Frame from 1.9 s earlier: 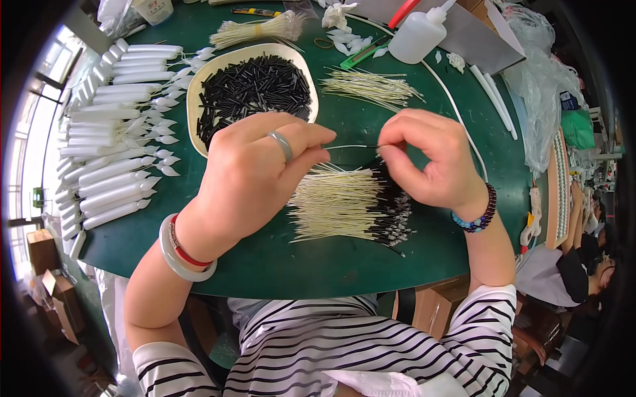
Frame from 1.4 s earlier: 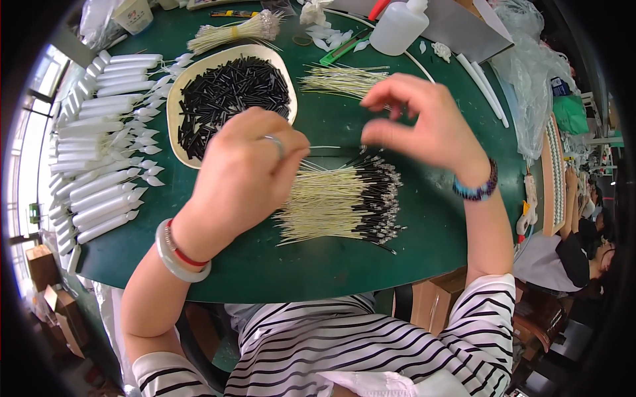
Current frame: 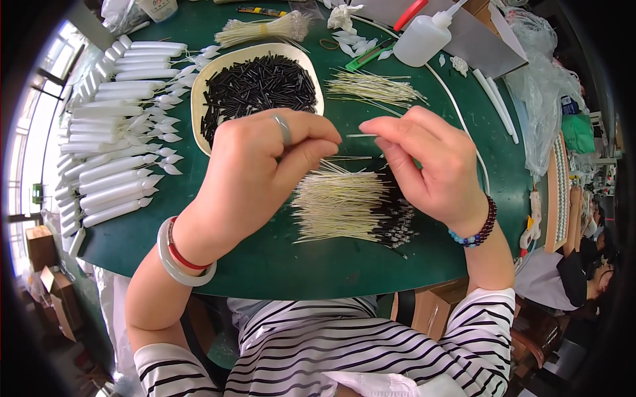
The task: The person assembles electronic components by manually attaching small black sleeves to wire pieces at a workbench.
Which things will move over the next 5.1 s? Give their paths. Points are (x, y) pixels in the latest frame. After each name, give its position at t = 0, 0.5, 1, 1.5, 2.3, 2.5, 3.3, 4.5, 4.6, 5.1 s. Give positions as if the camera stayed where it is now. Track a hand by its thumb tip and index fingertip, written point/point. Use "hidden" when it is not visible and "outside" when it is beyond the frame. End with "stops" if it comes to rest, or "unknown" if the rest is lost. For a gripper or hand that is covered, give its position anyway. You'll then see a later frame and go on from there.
thin cream wire: (366, 135) (363, 143) (359, 147) (358, 163) (348, 157) (348, 157) hidden hidden hidden hidden
thin cream wire: hidden (380, 106) (380, 106) (380, 106) (368, 100) (361, 109) (405, 146) (419, 120) (404, 122) (363, 141)
small black sleeve: hidden (343, 147) (351, 148) (365, 163) (373, 157) (373, 157) hidden hidden hidden hidden
left hand: (319, 149)/(329, 144) (323, 159)/(336, 145) (317, 155)/(335, 144) (333, 163)/(345, 150) (271, 119)/(272, 108) (269, 120)/(267, 112) (326, 155)/(328, 145) (344, 172)/(350, 164) (342, 165)/(342, 150) (319, 150)/(327, 140)
right hand: (375, 150)/(370, 133) (371, 146)/(370, 139) (362, 159)/(361, 146) (355, 173)/(357, 158) (378, 107)/(387, 104) (375, 111)/(384, 104) (401, 164)/(400, 159) (401, 131)/(404, 118) (408, 115)/(400, 110) (370, 148)/(360, 134)

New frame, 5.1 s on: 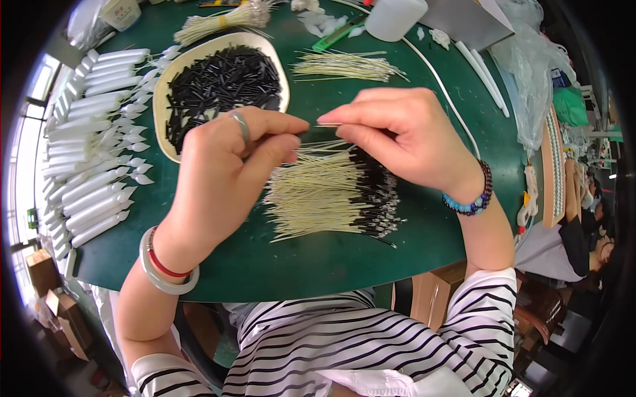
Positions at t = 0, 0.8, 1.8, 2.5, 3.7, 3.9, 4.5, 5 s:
thin cream wire: (333, 125) (330, 135) (333, 138) hidden (326, 140) (327, 134) hidden hidden
small black sleeve: hidden (316, 138) (318, 140) (324, 151) (344, 132) (348, 130) hidden hidden
left hand: (288, 140)/(296, 129) (294, 146)/(306, 135) (296, 148)/(310, 135) (303, 156)/(316, 141) (282, 149)/(289, 143) (281, 147)/(287, 141) (234, 117)/(232, 105) (231, 103)/(231, 97)
right hand: (342, 132)/(330, 118) (335, 145)/(328, 132) (340, 149)/(342, 147) (329, 165)/(336, 155) (340, 147)/(345, 137) (349, 142)/(353, 116) (367, 76)/(368, 72) (370, 72)/(362, 61)

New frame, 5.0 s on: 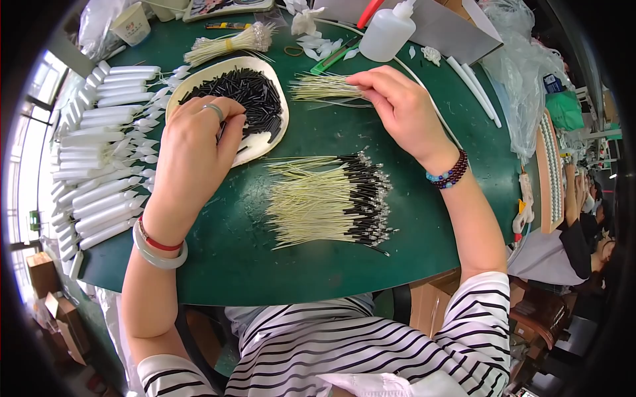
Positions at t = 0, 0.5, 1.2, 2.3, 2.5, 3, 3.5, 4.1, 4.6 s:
thin cream wire: (343, 86) (347, 86) (314, 127) (323, 148) (322, 149) (320, 154) stops
small black sleeve: hidden hidden hidden (302, 152) (303, 152) (303, 156) (325, 158) hidden hidden
left hand: (237, 122)/(237, 116) (262, 130)/(263, 121) (286, 156)/(292, 149) (282, 160)/(286, 154) (281, 161)/(285, 156) (280, 164)/(282, 159) (298, 165)/(302, 153) (285, 162)/(285, 158) (286, 163)/(289, 160)
right hand: (364, 92)/(356, 82) (369, 94)/(367, 86) (339, 140)/(329, 124) (341, 152)/(335, 144) (342, 155)/(334, 145) (343, 157)/(337, 148) (317, 175)/(320, 153) (337, 157)/(332, 146) (350, 133)/(354, 106)

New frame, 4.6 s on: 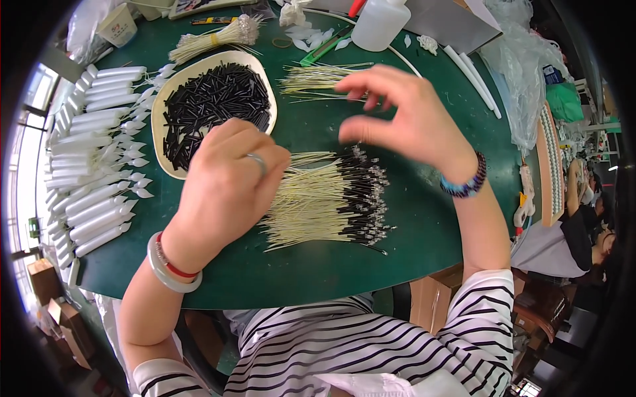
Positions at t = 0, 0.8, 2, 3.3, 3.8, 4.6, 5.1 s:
thin cream wire: hidden (329, 87) (315, 133) (311, 144) (305, 153) hidden hidden
thin cream wire: hidden (329, 101) (329, 101) (329, 101) (329, 101) (316, 105) (309, 121)
small black sleeve: hidden hidden (293, 142) (296, 149) (308, 152) hidden hidden
left hand: (279, 160)/(282, 158) (229, 129)/(231, 122) (273, 152)/(288, 139) (276, 156)/(292, 140) (285, 155)/(300, 135) (222, 132)/(221, 118) (223, 118)/(227, 114)
right hand: (346, 127)/(351, 98) (352, 96)/(354, 86) (330, 136)/(319, 129) (324, 150)/(320, 139) (315, 168)/(317, 152) (336, 105)/(341, 98) (335, 121)/(324, 116)

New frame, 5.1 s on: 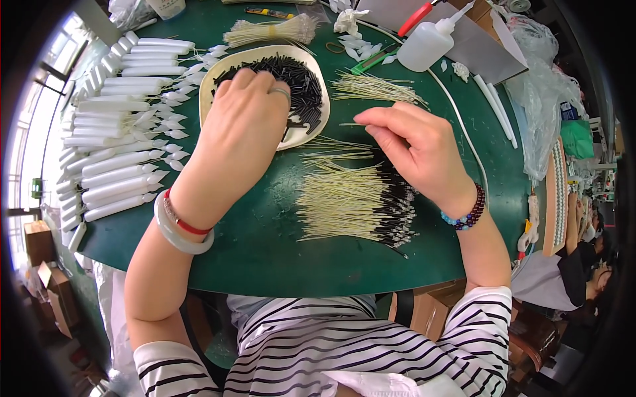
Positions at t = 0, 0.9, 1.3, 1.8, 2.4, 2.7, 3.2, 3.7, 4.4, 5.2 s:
thin cream wire: (358, 124) (357, 142) (359, 142) (351, 148) (362, 144) (368, 140) (367, 142) (366, 143) (366, 168) (360, 155)
small black sleeve: hidden (344, 145) (344, 145) (346, 149) hidden hidden hidden hidden (387, 166) (386, 157)
left hand: (272, 108)/(277, 105) (324, 150)/(334, 141) (324, 149)/(336, 140) (328, 151)/(342, 137) (327, 148)/(335, 128) (328, 151)/(341, 139) (327, 152)/(342, 142) (330, 150)/(341, 142) (341, 163)/(352, 149) (333, 156)/(338, 150)
right hand: (377, 129)/(369, 123) (369, 144)/(363, 136) (370, 145)/(367, 136) (361, 153)/(360, 139) (373, 153)/(372, 142) (380, 143)/(375, 136) (379, 144)/(377, 137) (378, 145)/(377, 139) (357, 172)/(358, 162) (370, 166)/(382, 158)

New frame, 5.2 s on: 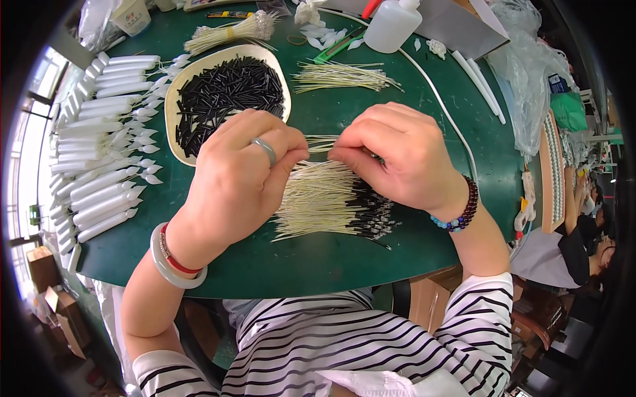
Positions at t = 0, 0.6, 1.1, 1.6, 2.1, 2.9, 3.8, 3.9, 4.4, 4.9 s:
thin cream wire: hidden hidden hidden hidden (363, 104) (345, 125) (334, 137) (334, 137) (322, 139) (330, 147)
small black sleeve: hidden hidden hidden hidden hidden (309, 132) (321, 140) (321, 140) hidden hidden
left hand: (296, 155)/(298, 148) (296, 158)/(297, 152) (294, 169)/(301, 162) (240, 135)/(237, 128) (254, 126)/(252, 116) (290, 139)/(305, 124) (302, 152)/(321, 137) (303, 151)/(322, 137) (299, 145)/(315, 121) (305, 149)/(314, 125)
right hand: (336, 161)/(347, 150) (366, 134)/(357, 127) (378, 86)/(380, 83) (367, 84)/(372, 80) (360, 107)/(365, 94) (353, 126)/(345, 120) (345, 137)/(344, 134) (346, 138)/(343, 133) (329, 155)/(332, 132) (352, 145)/(353, 136)

